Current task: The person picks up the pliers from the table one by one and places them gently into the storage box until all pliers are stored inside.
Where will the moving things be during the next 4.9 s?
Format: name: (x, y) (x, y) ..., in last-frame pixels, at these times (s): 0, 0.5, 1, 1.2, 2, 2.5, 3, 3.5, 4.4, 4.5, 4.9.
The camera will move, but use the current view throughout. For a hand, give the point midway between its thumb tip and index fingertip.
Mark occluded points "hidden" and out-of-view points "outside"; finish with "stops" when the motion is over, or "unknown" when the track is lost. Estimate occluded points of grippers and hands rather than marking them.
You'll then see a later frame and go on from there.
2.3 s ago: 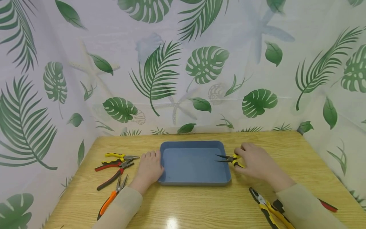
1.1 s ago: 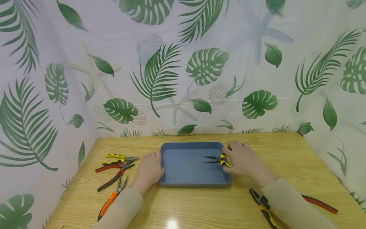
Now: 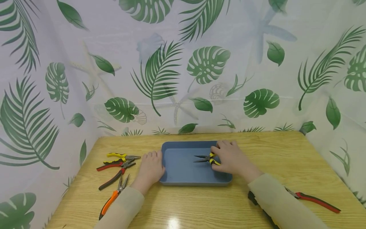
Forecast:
yellow and black needle-nose pliers: (212, 159) (207, 158) (200, 159) (199, 159) (195, 159) (193, 159) (192, 157) stops
right hand: (216, 156) (211, 155) (205, 156) (204, 155) (200, 156) (197, 156) (196, 154) (196, 153) (198, 152) stops

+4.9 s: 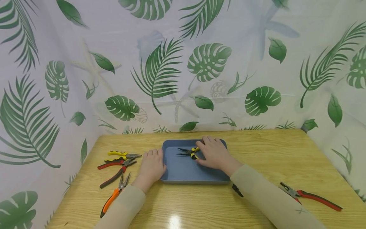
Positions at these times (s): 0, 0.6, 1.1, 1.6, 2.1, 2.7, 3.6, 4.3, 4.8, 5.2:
right hand: (201, 150) (204, 149) (208, 149) (214, 149) (219, 150) (227, 152) (238, 157) (246, 162) (251, 165) (255, 168)

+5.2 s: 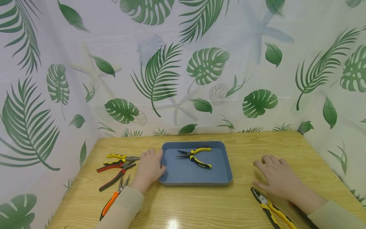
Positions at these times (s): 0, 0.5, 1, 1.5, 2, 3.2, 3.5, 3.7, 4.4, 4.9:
red and black combination pliers: (299, 209) (299, 209) (299, 209) (299, 209) (299, 209) (299, 209) (299, 209) (299, 209) (289, 193) (289, 192)
right hand: (253, 169) (258, 172) (263, 173) (270, 175) (276, 177) (284, 186) (285, 191) (286, 192) (287, 194) (290, 193)

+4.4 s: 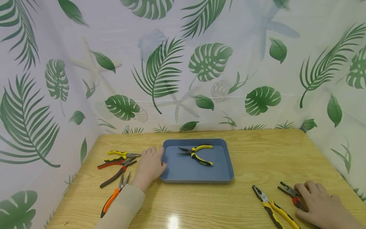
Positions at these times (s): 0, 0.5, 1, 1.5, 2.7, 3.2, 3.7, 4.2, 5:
red and black combination pliers: (299, 197) (299, 197) (298, 196) (297, 195) (284, 185) (276, 183) (270, 179) (269, 176) (259, 171)
right hand: (289, 193) (292, 191) (292, 192) (293, 192) (279, 182) (273, 179) (269, 176) (267, 172) (258, 169)

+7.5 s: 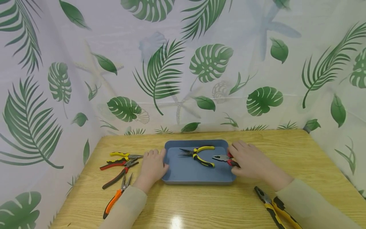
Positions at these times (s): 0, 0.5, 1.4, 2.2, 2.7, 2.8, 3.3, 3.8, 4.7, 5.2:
red and black combination pliers: (232, 160) (226, 160) (218, 159) (213, 161) (209, 160) (209, 160) (205, 159) (202, 161) (198, 162) (197, 163)
right hand: (234, 157) (230, 157) (223, 156) (217, 157) (214, 156) (214, 156) (211, 156) (208, 157) (202, 157) (200, 153)

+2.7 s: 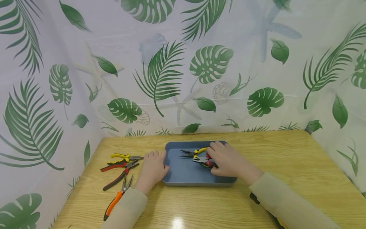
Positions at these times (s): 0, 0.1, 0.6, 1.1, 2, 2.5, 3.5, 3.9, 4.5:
red and black combination pliers: (210, 162) (209, 161) (206, 161) (203, 162) (199, 163) (198, 165) (199, 165) stops
right hand: (215, 157) (215, 157) (211, 157) (209, 158) (203, 158) (201, 154) (202, 156) (205, 156) (210, 157)

